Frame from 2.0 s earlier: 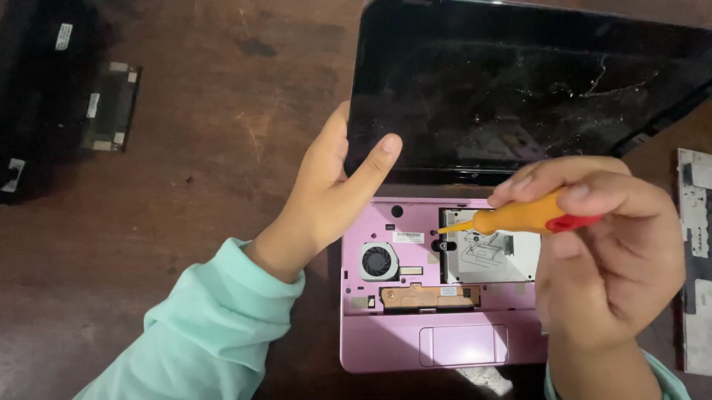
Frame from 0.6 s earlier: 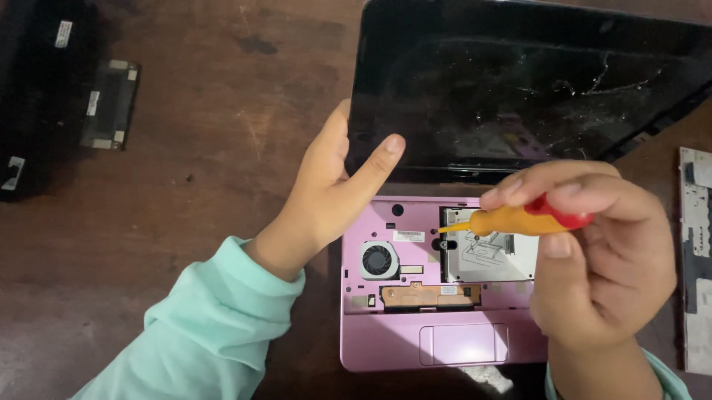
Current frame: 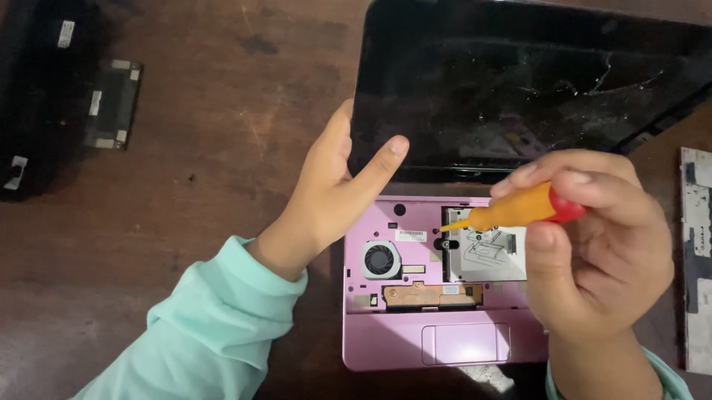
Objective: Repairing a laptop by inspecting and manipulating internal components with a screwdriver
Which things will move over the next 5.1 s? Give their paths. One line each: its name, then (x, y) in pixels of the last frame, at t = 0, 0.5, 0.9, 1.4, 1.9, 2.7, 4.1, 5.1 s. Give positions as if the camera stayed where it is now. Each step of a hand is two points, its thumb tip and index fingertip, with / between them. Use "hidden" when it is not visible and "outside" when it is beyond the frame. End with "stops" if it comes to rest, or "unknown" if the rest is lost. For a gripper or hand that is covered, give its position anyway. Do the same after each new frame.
orange screwdriver with red cap: (516, 209) (513, 221) (526, 215) (521, 215) (521, 217) (517, 221) (516, 214) (504, 227)
right hand: (547, 219)/(566, 182) (522, 237)/(544, 222) (567, 225)/(573, 204) (527, 224)/(572, 200) (528, 234)/(574, 213) (538, 251)/(568, 217) (560, 227)/(565, 198) (517, 267)/(536, 230)

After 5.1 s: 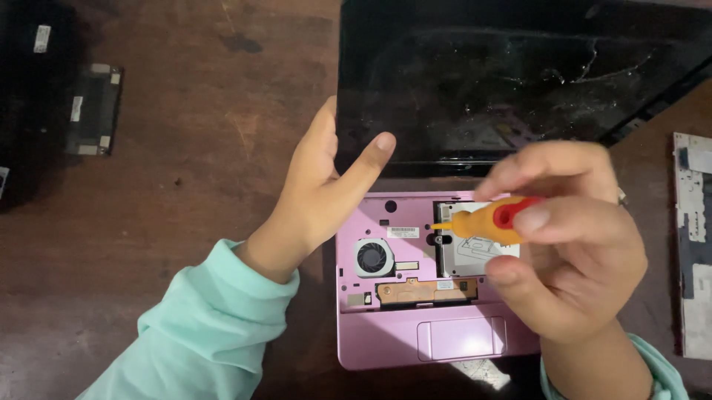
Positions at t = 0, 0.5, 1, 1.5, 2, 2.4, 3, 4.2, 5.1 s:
orange screwdriver with red cap: (489, 221) (492, 208) (521, 212) (600, 211) (599, 209) (592, 212) (575, 210) (394, 290) (370, 307)
small black screw: (428, 227) (427, 227) (424, 228) (430, 226) (271, 200) (178, 184) hidden hidden hidden
left hand: (387, 133)/(380, 90) (386, 137)/(380, 91) (388, 145)/(329, 70) (448, 248)/(422, 192) (277, 170)/(277, 156) (168, 191)/(173, 192) (199, 190)/(188, 154) (362, 159)/(355, 122) (364, 161)/(351, 117)
right hand: (504, 260)/(521, 223) (519, 225)/(526, 191) (530, 226)/(601, 197) (670, 235)/(680, 167) (651, 230)/(697, 176) (626, 230)/outside (606, 222)/outside (401, 319)/(422, 276) (355, 344)/(383, 303)

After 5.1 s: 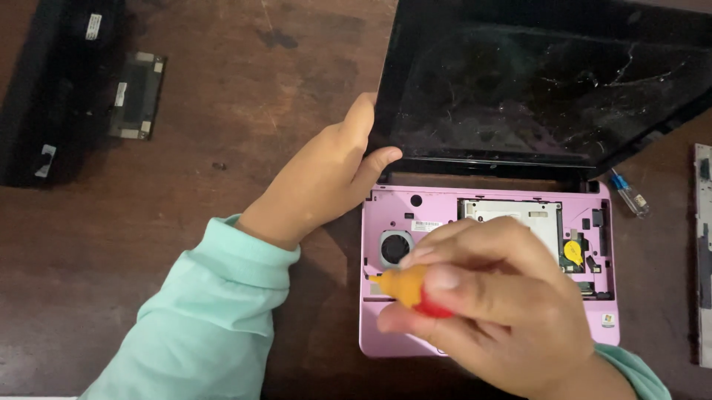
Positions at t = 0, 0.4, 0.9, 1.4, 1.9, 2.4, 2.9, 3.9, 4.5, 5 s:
orange screwdriver with red cap: (409, 286) (384, 327) (385, 298) (382, 296) (385, 303) (380, 302) (389, 301) (394, 300) (387, 290) (384, 300)
right hand: (389, 323)/(430, 277) (372, 316)/(347, 309) (368, 354)/(362, 318) (405, 297)/(365, 331) (368, 358)/(368, 358) (383, 317)/(362, 336) (369, 370)/(368, 354) (377, 368)/(370, 343) (384, 318)/(358, 311) (393, 323)/(356, 333)

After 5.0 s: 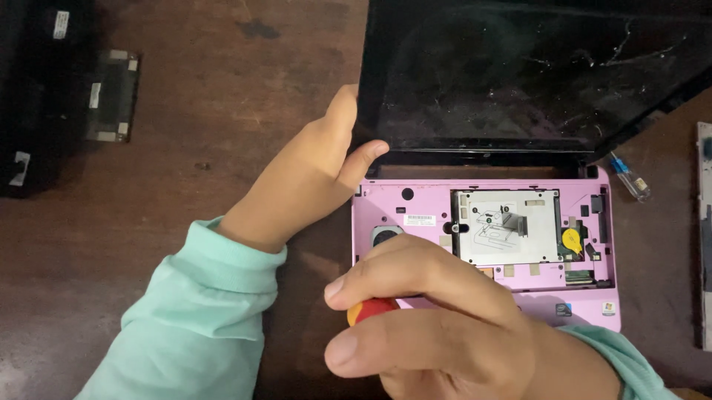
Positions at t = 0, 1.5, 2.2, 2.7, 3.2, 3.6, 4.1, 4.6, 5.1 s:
orange screwdriver with red cap: (369, 310) (367, 300) (376, 313) (365, 309) (377, 337) (378, 324) (381, 310) (388, 300) (381, 279)
right hand: (379, 334)/(340, 347) (377, 317)/(335, 327) (377, 366)/(335, 351) (373, 376)/(325, 344) outside/(347, 385) (397, 369)/(356, 329) (388, 340)/(349, 349) (385, 385)/(376, 361) (374, 293)/(359, 314)

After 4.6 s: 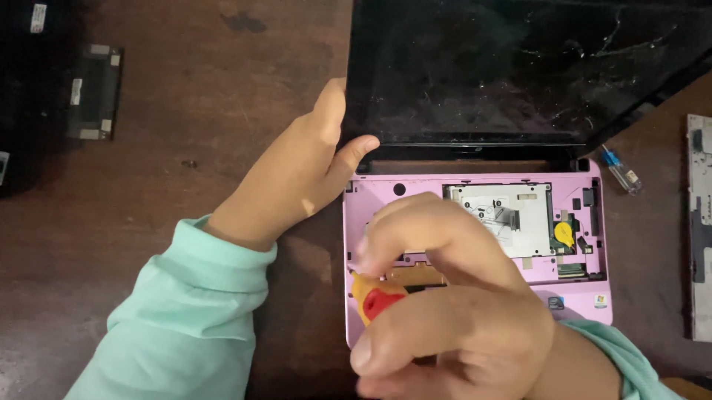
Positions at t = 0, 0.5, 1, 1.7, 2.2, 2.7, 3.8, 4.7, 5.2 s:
orange screwdriver with red cap: (374, 298) (368, 277) (368, 290) (371, 295) (370, 282) (374, 300) (372, 295) (371, 278) (371, 288)
left hand: (368, 142)/(359, 108) (371, 141)/(361, 99) (369, 142)/(365, 93) (371, 141)/(363, 101) (369, 142)/(362, 98) stops
right hand: (370, 385)/(361, 360) (362, 290)/(344, 312) (390, 291)/(340, 336) (363, 324)/(339, 342) (387, 301)/(340, 323) (357, 296)/(360, 367) (352, 310)/(357, 357) (407, 307)/(367, 313) (355, 322)/(351, 336)

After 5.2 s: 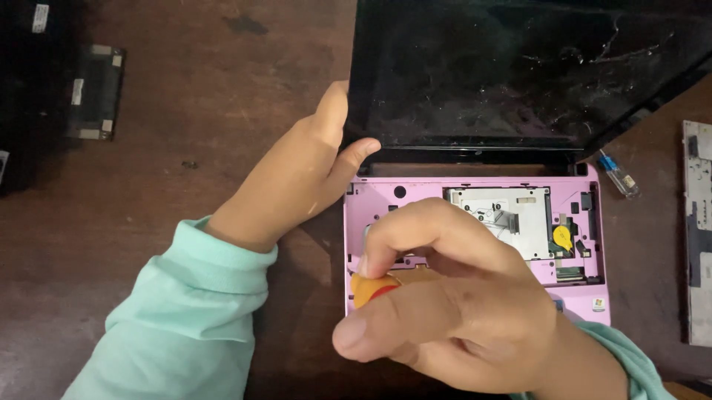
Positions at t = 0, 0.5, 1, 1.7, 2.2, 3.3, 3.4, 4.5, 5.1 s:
orange screwdriver with red cap: (373, 290) (366, 293) (360, 305) (379, 309) (373, 299) (374, 298) (381, 298) (382, 282) (387, 287)
left hand: (372, 144)/(364, 98) (369, 146)/(363, 97) (369, 145)/(360, 103) (372, 145)/(364, 104) (372, 144)/(360, 103) (370, 139)/(362, 99) (372, 141)/(361, 103) (373, 142)/(359, 115) (374, 142)/(364, 108)
right hand: (356, 324)/(353, 338) (357, 325)/(331, 327) (356, 343)/(337, 359) (360, 326)/(358, 354) (350, 303)/(343, 346) (397, 321)/(347, 344) (384, 369)/(352, 345) (415, 306)/(374, 316) (388, 318)/(375, 328)

